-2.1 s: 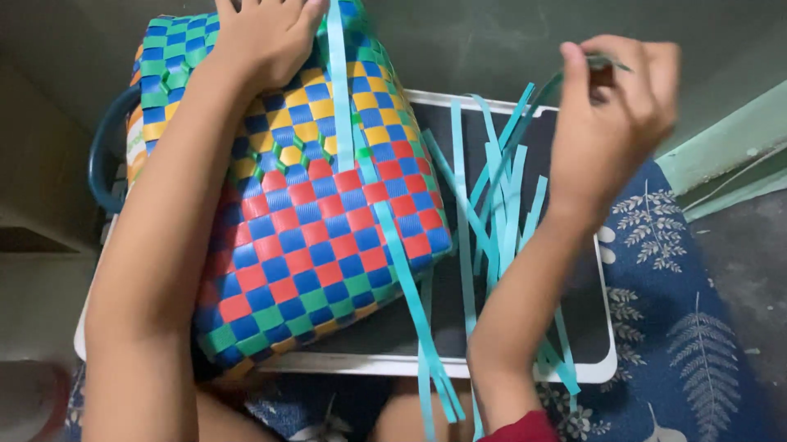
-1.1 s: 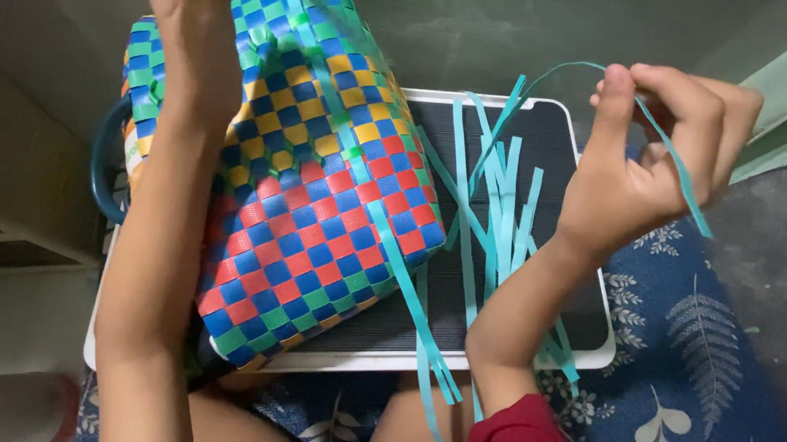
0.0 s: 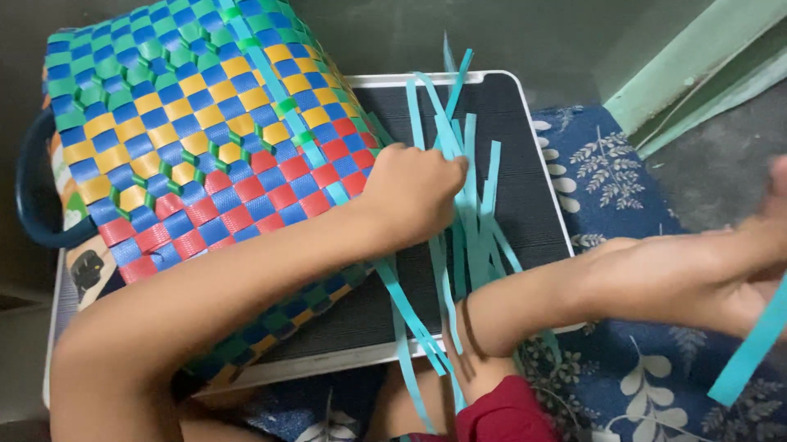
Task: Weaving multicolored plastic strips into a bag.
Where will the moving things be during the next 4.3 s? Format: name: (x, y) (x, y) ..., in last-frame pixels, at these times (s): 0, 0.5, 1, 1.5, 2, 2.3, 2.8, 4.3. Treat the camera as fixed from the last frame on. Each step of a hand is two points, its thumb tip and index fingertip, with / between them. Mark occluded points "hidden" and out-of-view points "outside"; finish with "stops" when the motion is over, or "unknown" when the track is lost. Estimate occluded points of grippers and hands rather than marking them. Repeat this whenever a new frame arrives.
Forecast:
turquoise plastic strip: (765, 329) (780, 99) (587, 25) (556, 6) (473, 117) (471, 150) (496, 191) (449, 164)
pale blue plastic strip: (440, 233) (438, 260) (435, 274) (435, 274) (435, 274) (435, 274) (435, 274) hidden
left hand: (442, 197)/(447, 182) (448, 209)/(433, 199) (449, 223)/(429, 208) (447, 227)/(426, 213) (448, 231)/(427, 215) (448, 231)/(429, 217) (452, 219)/(485, 157) (457, 247)/(455, 214)
right hand: (745, 114)/(745, 109) (707, 106)/(711, 95) (606, 85)/(603, 77) (559, 54)/(558, 38) (491, 122)/(491, 106) (482, 165)/(488, 145) (492, 202)/(493, 184) (342, 409)/(329, 316)

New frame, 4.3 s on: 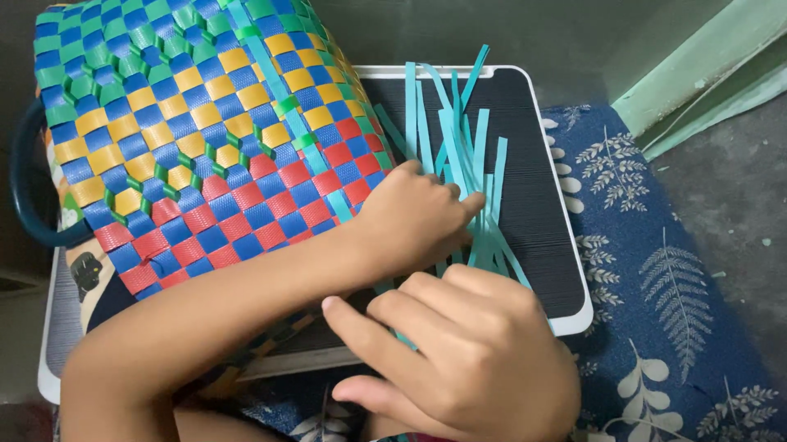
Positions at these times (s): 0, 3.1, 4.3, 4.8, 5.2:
long turquoise plastic strip: (338, 203) (331, 227) (349, 227) (357, 225) (365, 242)
right hand: (345, 402)/(334, 307) (382, 308)/(351, 268) (355, 228)/(318, 209) (350, 233)/(331, 216) (379, 246)/(334, 225)

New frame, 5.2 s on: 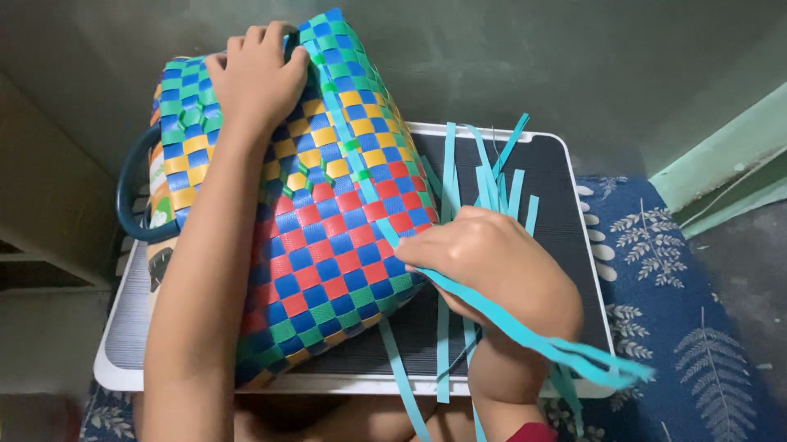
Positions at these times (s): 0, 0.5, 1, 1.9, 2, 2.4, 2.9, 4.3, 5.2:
left hand: (299, 51)/(287, 30) (301, 51)/(288, 30) (326, 57)/(287, 28) (323, 56)/(289, 29) (323, 56)/(290, 29) (321, 54)/(294, 27) (315, 51)/(288, 23) (296, 45)/(293, 36) (299, 44)/(293, 41)
right hand: (433, 279)/(399, 255) (440, 297)/(411, 263) (456, 295)/(419, 264) (459, 304)/(427, 277) (460, 308)/(429, 281) (460, 310)/(431, 280) (427, 305)/(409, 272) (443, 294)/(411, 267) (427, 307)/(417, 281)

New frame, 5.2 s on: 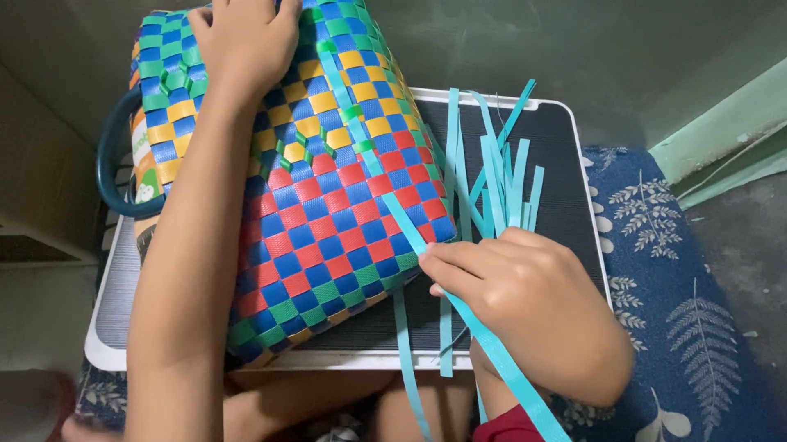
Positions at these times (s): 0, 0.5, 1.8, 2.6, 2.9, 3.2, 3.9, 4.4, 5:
right hand: (442, 296)/(431, 267) (462, 292)/(428, 257) (451, 263)/(422, 233) (455, 277)/(425, 244) (458, 284)/(426, 244) (460, 281)/(425, 246) (473, 298)/(437, 260) (466, 298)/(434, 258) (417, 246)/(394, 226)

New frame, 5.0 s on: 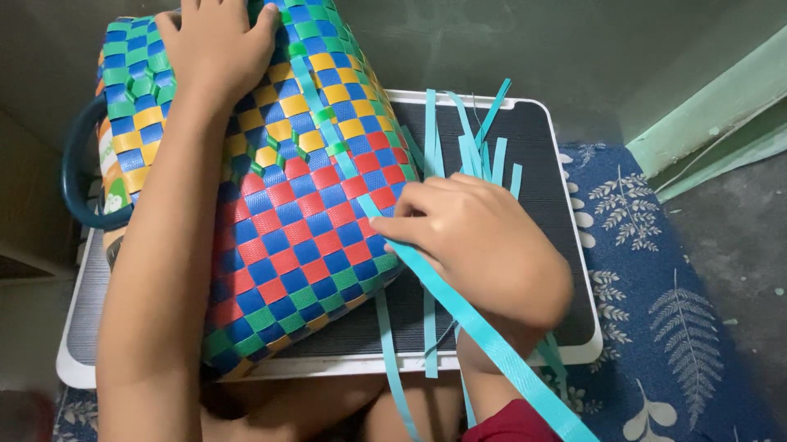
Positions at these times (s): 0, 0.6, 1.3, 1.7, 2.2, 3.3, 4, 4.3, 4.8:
long turquoise plastic strip: (423, 270) (430, 262) (415, 270) (417, 275) (419, 290) (417, 315) (420, 322) (429, 323) (434, 325)
right hand: (399, 248)/(374, 229) (392, 242)/(377, 220) (365, 219)/(343, 190) (371, 218)/(350, 204) (384, 231)/(363, 218) (396, 250)/(375, 236) (403, 255)/(380, 240) (418, 273)/(384, 254) (420, 282)/(386, 257)

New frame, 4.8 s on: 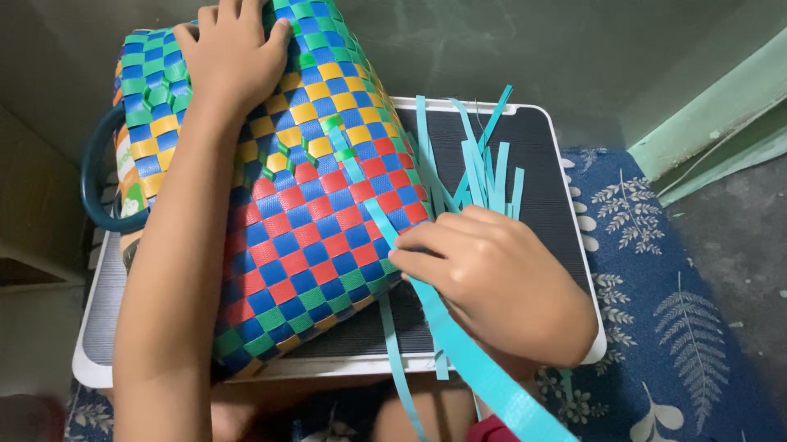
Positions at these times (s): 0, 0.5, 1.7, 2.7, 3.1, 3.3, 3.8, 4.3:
multicolored woven bag: (273, 184) (273, 185) (280, 186) (289, 183) (288, 185) stops
long turquoise plastic strip: (445, 325) (492, 317) (537, 263) (528, 317) (465, 323) (465, 323) (454, 311) (476, 305)
left hand: (282, 24)/outside (280, 28)/outside (289, 28)/outside (376, 110)/(380, 92) (378, 108)/(381, 90) (376, 109)/(375, 89) (376, 111)/(375, 90) (386, 108)/(377, 88)
right hand: (431, 284)/(398, 259) (466, 316)/(435, 291) (629, 261)/(579, 254) (560, 349)/(514, 341) (659, 365)/(606, 361) (462, 242)/(418, 226) (400, 254)/(338, 209) (405, 238)/(390, 184)

